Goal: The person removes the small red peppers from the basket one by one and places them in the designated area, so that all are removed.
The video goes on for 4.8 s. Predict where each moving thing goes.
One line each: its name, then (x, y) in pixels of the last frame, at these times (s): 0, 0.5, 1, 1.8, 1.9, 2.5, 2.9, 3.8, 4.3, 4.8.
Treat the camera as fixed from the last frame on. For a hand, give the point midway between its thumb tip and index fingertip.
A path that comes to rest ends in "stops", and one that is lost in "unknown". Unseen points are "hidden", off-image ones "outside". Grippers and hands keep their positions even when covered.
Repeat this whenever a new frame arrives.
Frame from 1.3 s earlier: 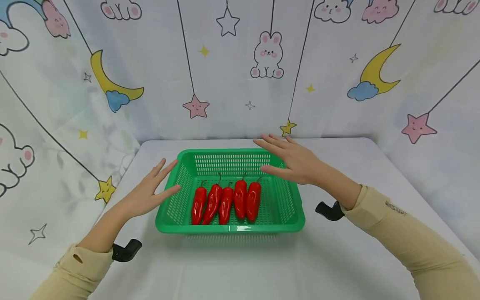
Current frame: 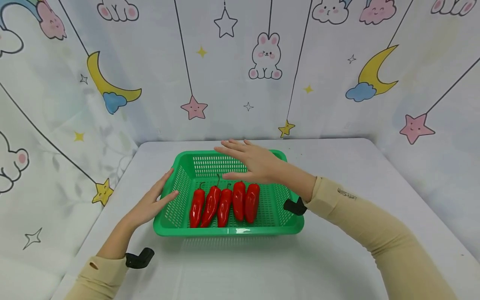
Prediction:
right hand: (221, 162) (208, 167) (200, 173) (190, 185) (189, 188) (188, 197) (188, 204) stops

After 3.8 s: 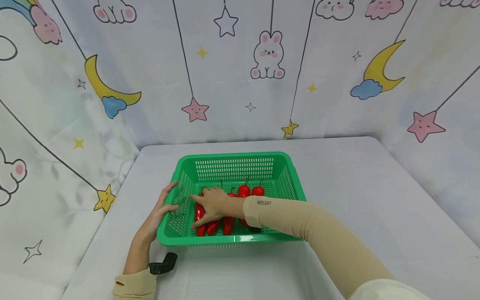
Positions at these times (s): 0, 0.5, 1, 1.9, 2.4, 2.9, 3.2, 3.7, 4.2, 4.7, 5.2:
small red pepper: (199, 215) (199, 215) (199, 214) (200, 207) (198, 204) (198, 202) (198, 202) (200, 201) (205, 199) (210, 195) (211, 191)
right hand: (191, 212) (192, 211) (193, 211) (196, 204) (193, 203) (192, 200) (192, 199) (192, 199) (196, 197) (200, 192) (201, 185)

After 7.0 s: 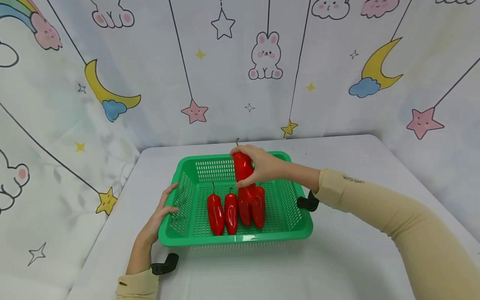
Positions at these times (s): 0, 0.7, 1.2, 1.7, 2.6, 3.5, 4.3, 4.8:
small red pepper: (245, 172) (260, 172) (268, 173) (276, 170) (294, 168) (307, 170) (313, 175) (314, 177)
right hand: (235, 170) (250, 166) (259, 167) (266, 164) (286, 160) (299, 162) (306, 167) (307, 168)

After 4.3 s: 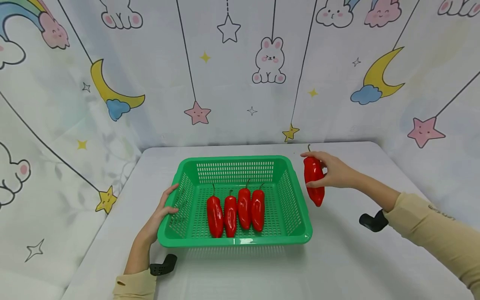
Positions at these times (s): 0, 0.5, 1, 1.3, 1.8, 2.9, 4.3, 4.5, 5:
small red pepper: (314, 179) (315, 182) (315, 186) (315, 188) (313, 191) (311, 200) stops
right hand: (308, 171) (308, 172) (309, 177) (308, 179) (307, 183) (304, 192) (303, 193) (304, 192) (309, 185)

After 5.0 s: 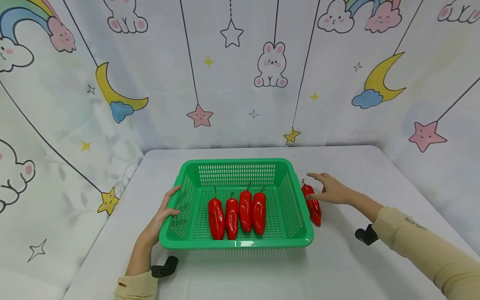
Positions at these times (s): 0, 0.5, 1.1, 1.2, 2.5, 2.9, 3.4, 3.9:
right hand: (310, 188) (311, 178) (305, 172) (302, 170) (267, 171) (256, 173) (244, 174) (231, 178)

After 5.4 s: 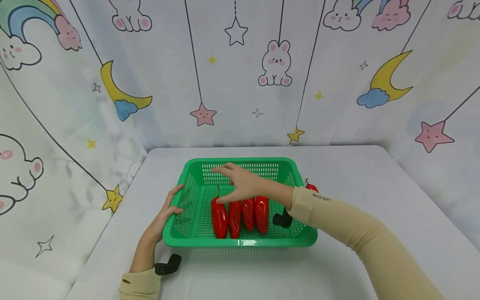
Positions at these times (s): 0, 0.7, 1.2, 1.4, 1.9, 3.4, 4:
right hand: (215, 186) (212, 192) (209, 198) (209, 200) (209, 205) (206, 216) (206, 219)

